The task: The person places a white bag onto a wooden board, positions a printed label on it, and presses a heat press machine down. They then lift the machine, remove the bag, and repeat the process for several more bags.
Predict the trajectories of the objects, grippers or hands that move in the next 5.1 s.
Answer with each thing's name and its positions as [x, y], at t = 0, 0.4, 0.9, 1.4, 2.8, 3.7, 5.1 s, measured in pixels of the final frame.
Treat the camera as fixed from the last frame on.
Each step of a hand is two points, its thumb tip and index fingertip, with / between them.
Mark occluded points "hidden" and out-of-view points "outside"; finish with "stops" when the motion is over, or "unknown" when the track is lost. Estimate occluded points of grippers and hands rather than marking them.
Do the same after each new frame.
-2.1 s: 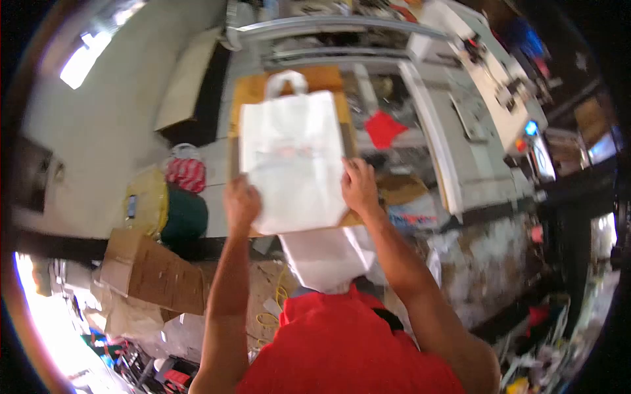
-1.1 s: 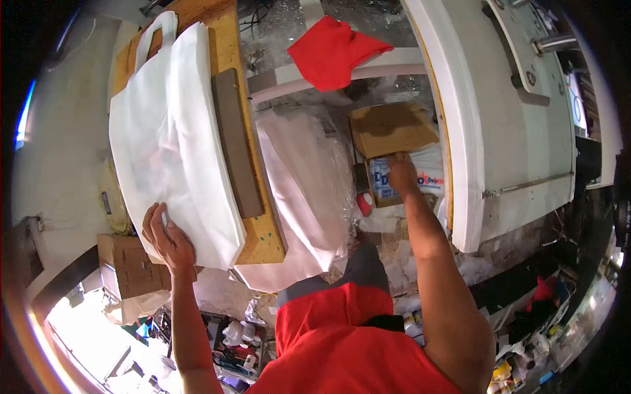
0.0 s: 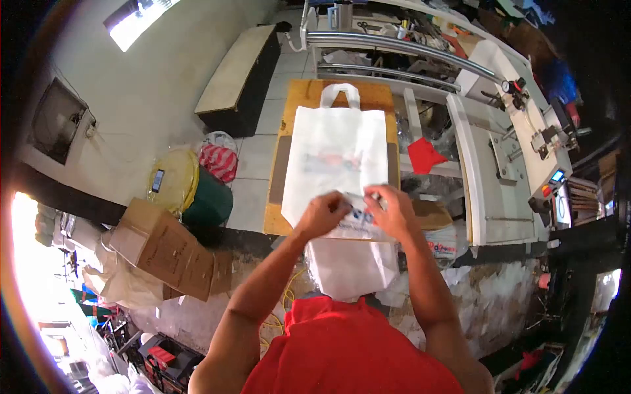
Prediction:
printed DepED transfer label: [357, 215] [338, 162] [336, 164] [330, 162] stops
sliding heat press head: [508, 158] [508, 158] [508, 158] [508, 158] [521, 173] [514, 153] [399, 131]
left hand: [346, 205]/[342, 199] [305, 153]/[300, 145] [312, 191]/[306, 171] [298, 185]/[292, 169] [261, 196]/[261, 200] stops
right hand: [372, 199]/[372, 190] [366, 187]/[372, 174] [362, 190]/[370, 175] [367, 189]/[376, 173] [530, 209]/[539, 207] [529, 197]/[534, 194] [392, 193]/[402, 197]

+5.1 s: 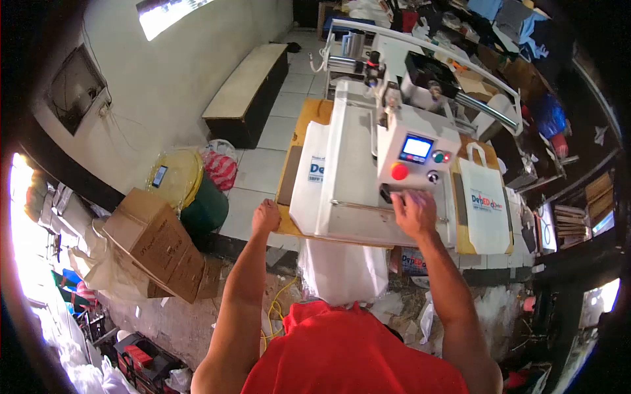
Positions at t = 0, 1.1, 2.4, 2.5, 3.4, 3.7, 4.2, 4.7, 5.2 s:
white tote bag: hidden [343, 274] [411, 299] [429, 307] [499, 236] [495, 220] [563, 167] [478, 206] [480, 208]
sliding heat press head: [399, 148] [344, 157] [334, 146] stops
left hand: [270, 199]/[270, 201] [374, 188]/[372, 182] [366, 336]/[358, 326] [395, 332]/[382, 316] [498, 259]/[488, 240] [498, 214]/[499, 205] [582, 168]/[592, 162] [475, 215]/[472, 203] [478, 219]/[474, 206]
right hand: [393, 194]/[401, 199] [379, 262]/[390, 257] [457, 292]/[455, 277] [476, 292]/[475, 276] [538, 236]/[536, 223] [526, 222]/[525, 217] [598, 186]/[601, 179] [506, 220]/[506, 213] [508, 221]/[509, 214]

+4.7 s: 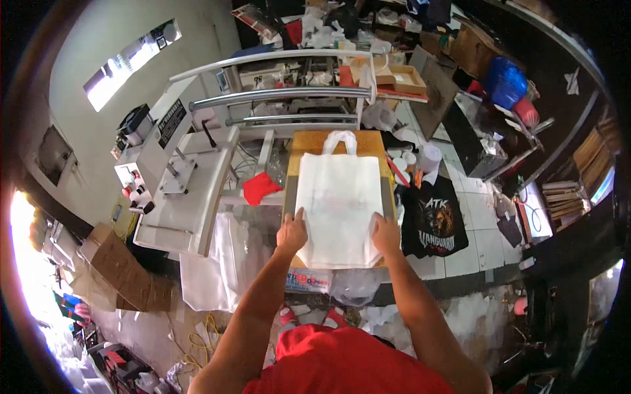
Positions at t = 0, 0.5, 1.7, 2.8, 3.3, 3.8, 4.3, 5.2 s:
printed DepED transfer label: hidden hidden hidden [300, 277] [296, 281] [324, 244] [340, 200] [341, 201]
left hand: [303, 220]/[301, 207] [305, 225]/[298, 210] [303, 244]/[297, 232] [230, 385]/[228, 387] [240, 336]/[235, 327] [288, 247]/[287, 243] [312, 199]/[305, 192] [292, 220]/[291, 213]
right hand: [377, 221]/[376, 210] [378, 222]/[378, 212] [373, 233]/[385, 223] [315, 273]/[316, 267] [301, 291]/[299, 288] [363, 233]/[365, 226] [370, 217]/[373, 206] [374, 221]/[379, 211]

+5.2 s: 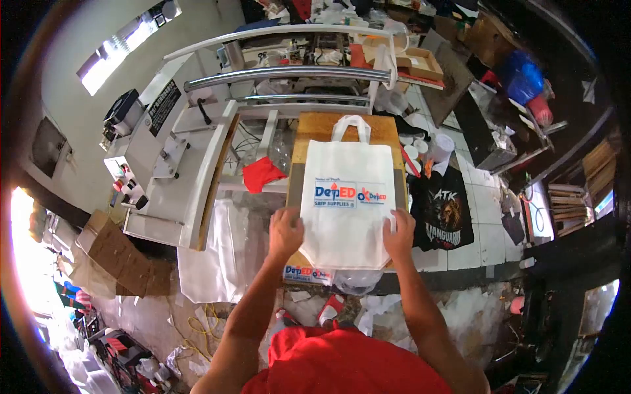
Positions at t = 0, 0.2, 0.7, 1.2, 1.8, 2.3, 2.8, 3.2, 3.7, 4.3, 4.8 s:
white tote bag: hidden hidden hidden hidden hidden hidden [201, 271] [206, 273] [194, 279] [149, 302] [145, 171]
sliding heat press head: [168, 163] [168, 163] [168, 157] [175, 161] [251, 158] [322, 167] [363, 147] [360, 154] [357, 162] stops
left hand: [298, 217]/[296, 209] [224, 226]/[225, 223] [140, 205]/[135, 202] [151, 204]/[148, 205] [244, 213]/[233, 214] [255, 261]/[256, 248] [183, 268]/[174, 263] [185, 270]/[179, 267] [177, 282]/[178, 283] [110, 285]/[111, 273] [119, 179]/[114, 166]
right hand: [387, 221]/[393, 211] [382, 247]/[387, 238] [377, 255]/[383, 245] [374, 256]/[381, 248] [371, 249]/[385, 245] [277, 231]/[290, 220] [342, 208]/[358, 211] [333, 211]/[353, 208] [253, 319]/[266, 318] [142, 294]/[154, 279] [147, 138]/[151, 125]

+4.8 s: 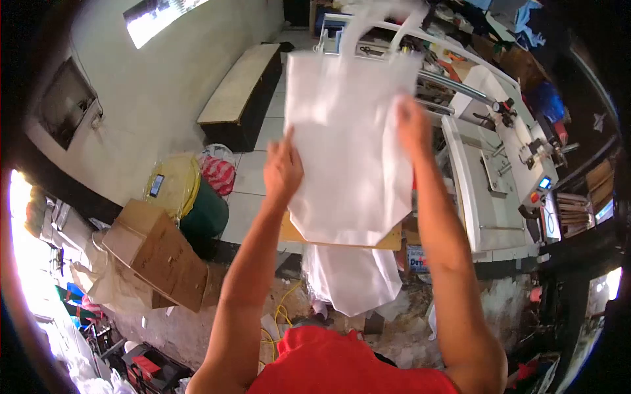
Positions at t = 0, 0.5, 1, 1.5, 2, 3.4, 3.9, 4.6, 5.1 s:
white tote bag: [349, 148] [343, 184] stops
printed DepED transfer label: hidden hidden hidden hidden [424, 257] [430, 253] [437, 264] [345, 174] [343, 176]
left hand: [293, 151]/[289, 128] [307, 188]/[301, 173] [306, 187]/[305, 174] [353, 190]/[354, 174] [364, 189]/[357, 175] [358, 191]/[357, 174] [353, 192]/[350, 173] [310, 164]/[308, 161] [314, 182]/[310, 169]
right hand: [399, 109]/[404, 95] [379, 157]/[379, 148] [379, 159]/[382, 150] [432, 243]/[434, 238] [425, 257]/[425, 250] [437, 245]/[437, 245] [450, 252]/[450, 250] [391, 195]/[398, 184] [365, 195]/[368, 180]

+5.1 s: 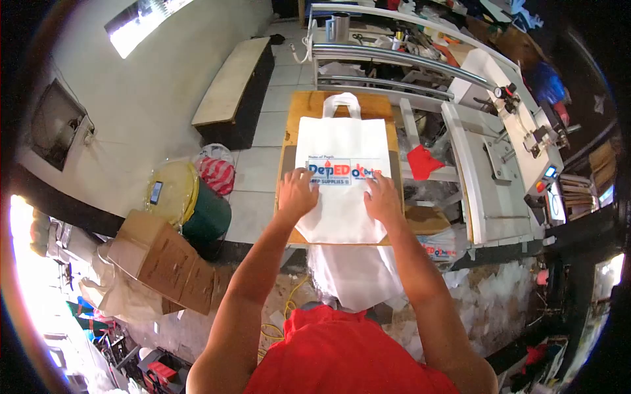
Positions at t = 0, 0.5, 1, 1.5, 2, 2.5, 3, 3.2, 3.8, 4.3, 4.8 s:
sliding heat press head: [503, 161] [503, 161] [503, 161] [503, 161] [506, 149] [508, 145] [482, 147] [457, 146] [377, 144] [354, 169] [354, 169]
left hand: [313, 182]/[307, 168] [314, 192]/[311, 175] [313, 192]/[310, 175] [276, 193]/[272, 183] [273, 206]/[274, 210] [273, 206]/[274, 210] [276, 206]/[275, 210] [276, 205]/[276, 210] [246, 220]/[249, 218] [286, 338]/[285, 342] [337, 368]/[333, 368]
right hand: [366, 192]/[369, 176] [366, 192]/[368, 178] [367, 193]/[370, 176] [417, 187]/[427, 174] [524, 209]/[535, 203] [520, 198]/[528, 193] [498, 199]/[502, 195] [481, 193]/[485, 194] [376, 193]/[383, 195] [442, 216]/[444, 211] [390, 258]/[396, 253]

